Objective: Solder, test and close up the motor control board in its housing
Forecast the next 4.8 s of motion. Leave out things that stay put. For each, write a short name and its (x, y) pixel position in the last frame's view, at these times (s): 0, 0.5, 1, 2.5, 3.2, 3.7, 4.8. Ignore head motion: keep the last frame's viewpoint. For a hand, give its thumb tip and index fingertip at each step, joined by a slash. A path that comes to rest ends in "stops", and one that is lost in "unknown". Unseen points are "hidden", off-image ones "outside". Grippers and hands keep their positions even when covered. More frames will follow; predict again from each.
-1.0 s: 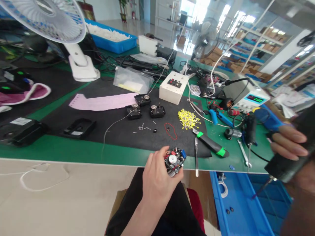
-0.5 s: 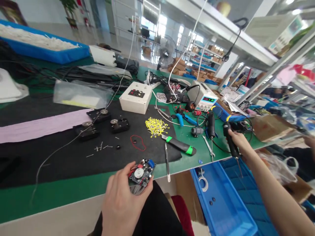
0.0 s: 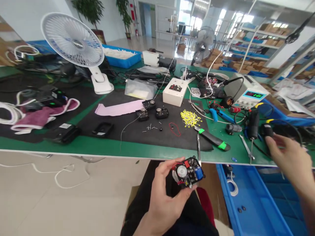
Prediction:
black electric screwdriver: (269, 135) (276, 144) stops
black gearbox base with motor: (186, 174) (212, 226) outside (207, 227) (200, 221) (190, 217) (153, 199)
small circuit board with wires: (194, 171) (221, 221) outside (205, 205) (218, 215) (232, 181) (171, 133)
coiled white cable: hidden outside hidden outside outside hidden (168, 228)
left hand: (189, 184)/(176, 162) outside/(196, 202) outside outside/(197, 195) outside/(191, 192) outside/(180, 186) (159, 218)/(153, 182)
right hand: (264, 144)/(265, 141) outside/(205, 199) outside outside/(237, 226) outside (246, 210)/(248, 206) (175, 138)/(176, 137)

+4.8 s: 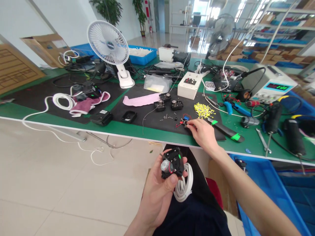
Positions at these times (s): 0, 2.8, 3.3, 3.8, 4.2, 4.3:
black gearbox base with motor: (172, 164) (177, 163) (180, 167) (197, 182) (217, 212) (215, 210)
coiled white cable: (184, 184) (193, 176) (196, 188) (210, 214) outside outside
silver wrench: (263, 141) (266, 143) (259, 161) (245, 201) (238, 203) (237, 203)
left hand: (178, 174)/(171, 154) (186, 170)/(172, 153) (184, 173)/(182, 162) (205, 196)/(198, 173) outside/(220, 193) outside/(218, 193)
right hand: (188, 125)/(189, 125) (262, 156)/(265, 152) unknown

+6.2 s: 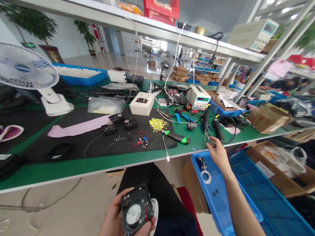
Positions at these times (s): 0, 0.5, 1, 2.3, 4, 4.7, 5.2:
black gearbox base with motor: hidden (176, 207) (165, 220) (161, 203) (185, 171) (194, 175) (195, 171)
coiled white cable: hidden hidden hidden outside (134, 210) (109, 173) (115, 148)
right hand: (207, 142)/(210, 139) (167, 229)/(169, 187) unknown

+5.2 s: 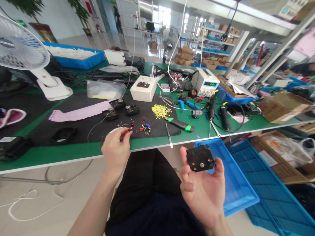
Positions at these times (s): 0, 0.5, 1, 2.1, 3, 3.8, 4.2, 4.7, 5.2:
black gearbox base with motor: (200, 159) (199, 158) (183, 169) (163, 166) (161, 171) (163, 174) (166, 179) (165, 183) (164, 189)
black housing cover: (64, 135) (64, 135) (64, 135) (64, 135) (64, 135) (64, 135) (64, 135) (64, 135) (94, 157)
left hand: (130, 132)/(129, 130) (131, 141)/(125, 134) (174, 180)/(175, 160) (148, 169)/(165, 166) (149, 174)/(168, 172) (145, 180)/(168, 172) (148, 185)/(168, 178) (80, 152)/(70, 149) (89, 173)/(61, 161)
right hand: (216, 157)/(189, 148) (212, 154)/(188, 150) (192, 159)/(174, 165) (176, 181)/(180, 168) (167, 186)/(178, 167) (173, 183)/(175, 166) (175, 183)/(171, 167) unknown

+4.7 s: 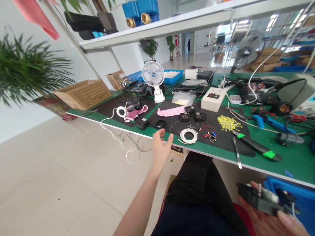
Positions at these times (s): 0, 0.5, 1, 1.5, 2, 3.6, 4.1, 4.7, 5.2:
black gearbox base with motor: (244, 196) (245, 200) (247, 204) (238, 217) (242, 228) (156, 123) stops
black housing cover: (160, 124) (179, 142) (207, 187) (215, 203) (225, 221) (156, 120) stops
black gearbox base with motor: (200, 117) (200, 117) (200, 117) (200, 117) (200, 117) (200, 117) (201, 116) (219, 137) (263, 192)
left hand: (174, 136)/(168, 132) (183, 151)/(173, 138) (213, 206)/(216, 169) (214, 211)/(227, 186) (220, 228)/(234, 196) (176, 127)/(176, 124) (203, 117)/(201, 110) (218, 148)/(214, 122) (209, 143)/(207, 136)

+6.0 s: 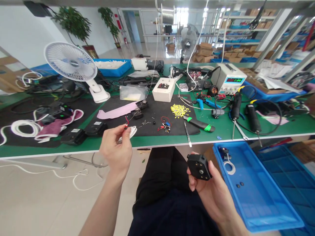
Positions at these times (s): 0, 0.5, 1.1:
black gearbox base with motor: (199, 167) (199, 167) (176, 137)
left hand: (130, 131)/(125, 127) (140, 133)/(140, 130) (161, 130)/(162, 124)
right hand: (208, 161)/(192, 157) (207, 160)/(192, 168) (175, 144)/(180, 132)

